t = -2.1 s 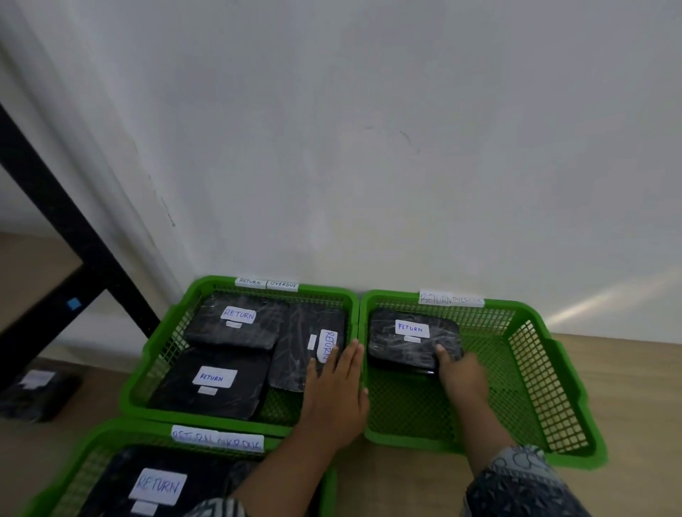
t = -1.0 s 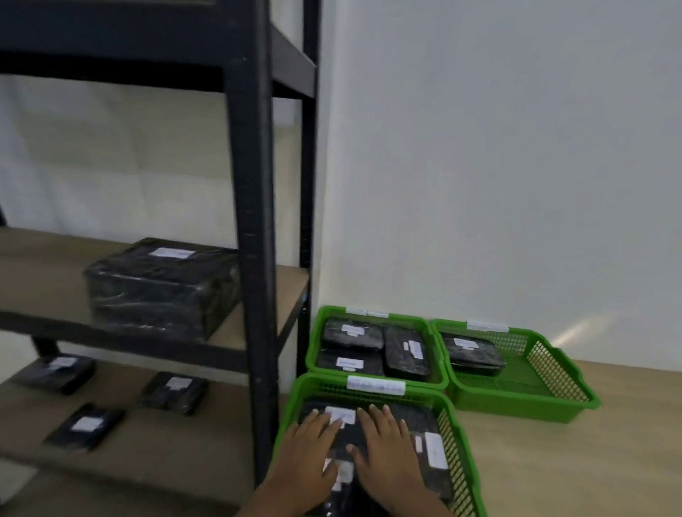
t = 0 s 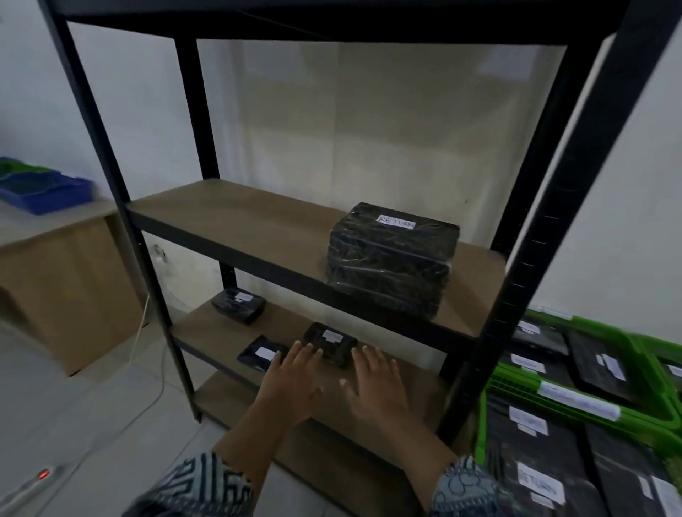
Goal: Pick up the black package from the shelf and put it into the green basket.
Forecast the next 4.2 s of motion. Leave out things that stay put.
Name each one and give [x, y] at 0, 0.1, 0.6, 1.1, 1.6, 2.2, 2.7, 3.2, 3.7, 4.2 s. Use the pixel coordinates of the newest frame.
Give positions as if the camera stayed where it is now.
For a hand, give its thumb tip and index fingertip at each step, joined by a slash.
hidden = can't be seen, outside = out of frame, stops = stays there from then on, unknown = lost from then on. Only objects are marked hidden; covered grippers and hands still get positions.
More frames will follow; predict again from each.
black wrapped box with RETURN label: [329, 343] [329, 343] [329, 343] [329, 343] [329, 343] [331, 347] [332, 350] [333, 352] [335, 362] [373, 406]
left hand: [321, 383]/[322, 340] [310, 370]/[312, 331] [268, 351]/[278, 324] [288, 370]/[300, 353] [305, 388]/[315, 376] [301, 390]/[316, 374] [301, 390]/[316, 373] [299, 391]/[309, 381] [278, 386]/[294, 375] [288, 403]/[309, 392]
right hand: [342, 374]/[356, 342] [336, 363]/[350, 334] [304, 350]/[325, 336] [315, 364]/[333, 352] [328, 360]/[340, 348] [329, 357]/[356, 347] [326, 366]/[350, 355] [327, 366]/[350, 360] [330, 377]/[358, 370] [363, 432]/[401, 429]

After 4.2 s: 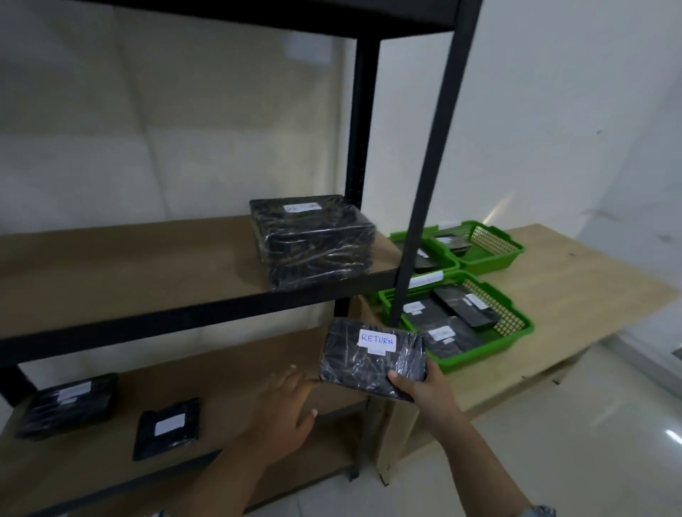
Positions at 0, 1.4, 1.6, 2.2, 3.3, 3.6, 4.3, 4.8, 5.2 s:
black wrapped box with RETURN label: [372, 357] [518, 263] [505, 254] [473, 252] [463, 260] [470, 255] [470, 255] [470, 255] hidden
left hand: [312, 413]/[312, 393] [488, 272]/[482, 256] [479, 265]/[470, 251] [463, 251]/[449, 238] [463, 252]/[450, 240] [479, 254]/[453, 245] [471, 364]/[439, 362] [398, 396]/[366, 373] [293, 391]/[264, 362]
right hand: [385, 377]/[399, 355] [534, 266]/[541, 259] [521, 257]/[526, 249] [487, 243]/[485, 240] [479, 248]/[481, 238] [486, 246]/[474, 238] [480, 340]/[447, 315] [405, 379]/[383, 343] [313, 372]/[300, 337]

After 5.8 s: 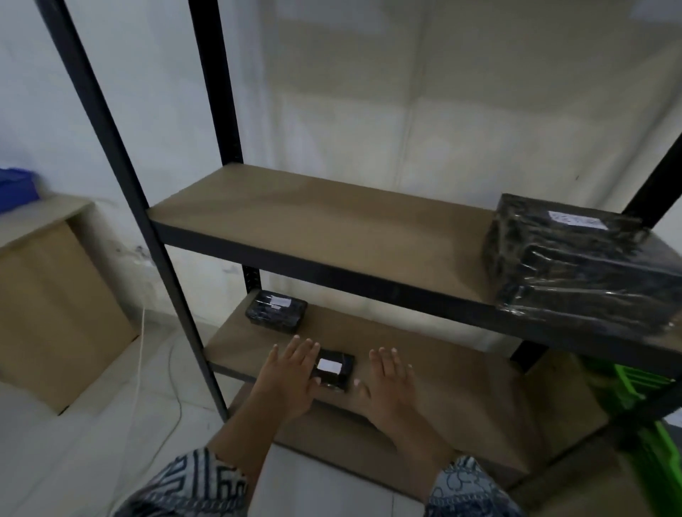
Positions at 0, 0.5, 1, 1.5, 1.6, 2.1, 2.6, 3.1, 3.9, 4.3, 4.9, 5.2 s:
deep black wrapped box with RETURN label: [276, 310] [276, 310] [276, 310] [276, 310] [276, 310] [276, 310] [276, 310] [277, 311] [276, 308] [279, 313] [324, 337] [396, 388]
left hand: [318, 372]/[318, 336] [264, 381]/[270, 360] [281, 364]/[282, 356] [282, 367]/[289, 354] [282, 367]/[289, 354] [281, 367]/[289, 353] [263, 359]/[267, 345] [263, 357]/[268, 345] [263, 358]/[267, 345] [260, 359]/[262, 351] [257, 375]/[268, 358] [312, 388]/[330, 351]
right hand: [359, 374]/[372, 345] [321, 367]/[341, 350] [336, 366]/[347, 352] [331, 369]/[349, 364] [332, 371]/[349, 365] [335, 369]/[353, 360] [335, 369]/[344, 363] [281, 314]/[306, 315] [276, 322]/[299, 304] [280, 322]/[298, 311] [325, 346]/[350, 341] [400, 411]/[432, 401]

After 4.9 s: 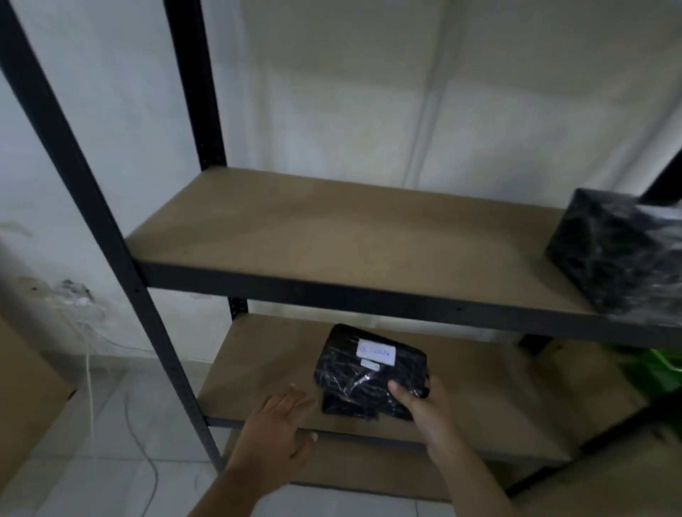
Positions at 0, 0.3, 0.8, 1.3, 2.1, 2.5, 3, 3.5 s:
deep black wrapped box with RETURN label: [372, 370] [486, 420] outside outside outside outside outside outside
left hand: [313, 440]/[315, 411] [417, 454]/[416, 397] outside outside outside outside outside outside
right hand: [387, 385]/[406, 370] [512, 452]/[529, 428] outside outside outside outside outside outside

